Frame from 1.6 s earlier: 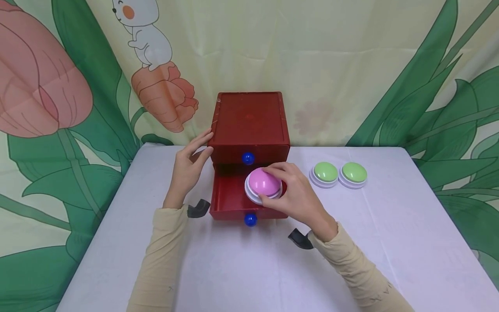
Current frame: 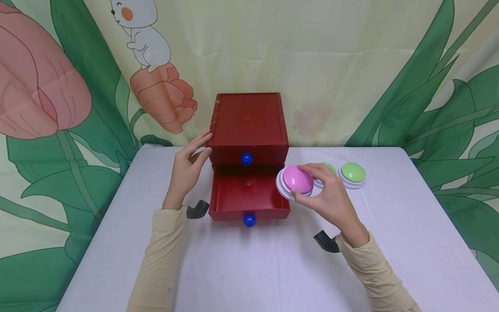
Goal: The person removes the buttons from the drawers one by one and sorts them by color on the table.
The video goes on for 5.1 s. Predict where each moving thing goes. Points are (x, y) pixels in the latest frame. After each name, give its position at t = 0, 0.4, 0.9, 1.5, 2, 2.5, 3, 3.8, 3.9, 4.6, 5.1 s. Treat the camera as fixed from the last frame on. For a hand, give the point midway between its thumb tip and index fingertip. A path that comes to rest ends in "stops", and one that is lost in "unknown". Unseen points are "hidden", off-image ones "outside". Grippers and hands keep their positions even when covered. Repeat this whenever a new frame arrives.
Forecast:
pink button with white base: (296, 182) (306, 181) (315, 184) (323, 189) (325, 194) (328, 197) (331, 198) stops
right hand: (299, 181) (310, 180) (319, 184) (325, 188) (329, 192) (332, 195) (335, 198) (334, 199) (334, 199) (330, 188) (322, 189)

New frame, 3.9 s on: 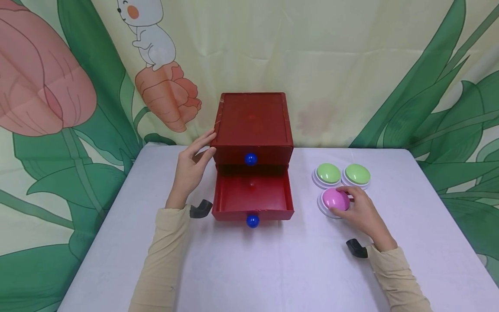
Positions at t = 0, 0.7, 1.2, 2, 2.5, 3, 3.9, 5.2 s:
right hand: (338, 201) (335, 190) (326, 191) (312, 199) (298, 211) (286, 220) (271, 226) (255, 227)

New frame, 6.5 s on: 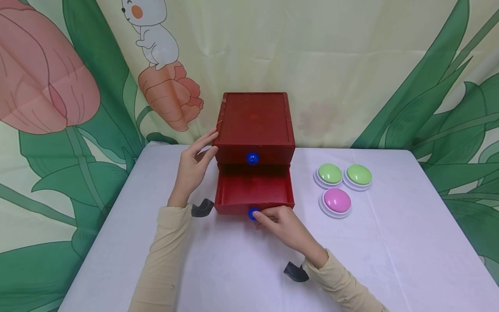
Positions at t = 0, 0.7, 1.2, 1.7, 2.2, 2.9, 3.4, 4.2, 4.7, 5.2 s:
red drawer with blue knob: (254, 193) (254, 191) (253, 190) (252, 186) (253, 184) (253, 180) (253, 176) (253, 171) stops
right hand: (255, 220) (254, 217) (253, 215) (253, 208) (253, 203) (253, 195) (253, 185) (256, 180) (262, 186) (258, 190)

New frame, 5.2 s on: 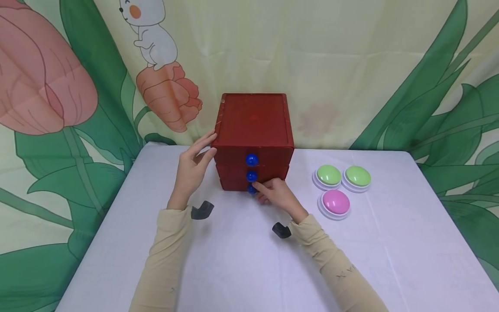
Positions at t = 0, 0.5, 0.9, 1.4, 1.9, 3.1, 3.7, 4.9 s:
red drawer with blue knob: (253, 185) (251, 185) (251, 186) (252, 188) (252, 192) (252, 201) (252, 206) (251, 209)
right hand: (257, 191) (253, 192) (253, 195) (253, 201) (253, 206) (253, 223) (253, 232) (252, 240)

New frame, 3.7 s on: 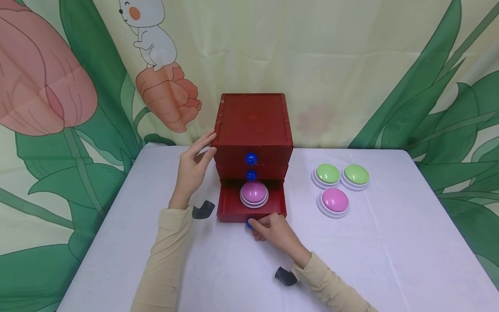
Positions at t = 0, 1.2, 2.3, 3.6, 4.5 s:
right hand: (253, 230) (252, 239) (260, 216) (252, 201) (253, 201)

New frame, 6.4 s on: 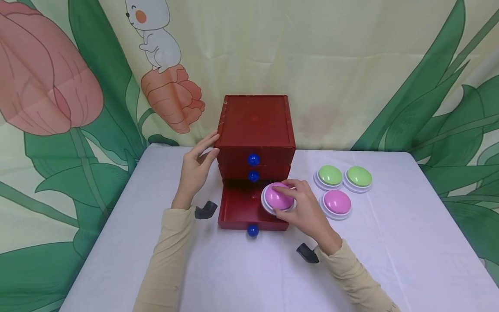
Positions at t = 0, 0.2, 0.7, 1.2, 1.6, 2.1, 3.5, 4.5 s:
pink button with white base: (278, 198) (285, 198) (303, 195) (325, 192) (339, 195) (353, 196) (370, 202) (368, 205)
right hand: (277, 201) (284, 201) (305, 197) (327, 193) (340, 195) (355, 195) (371, 200) (368, 201)

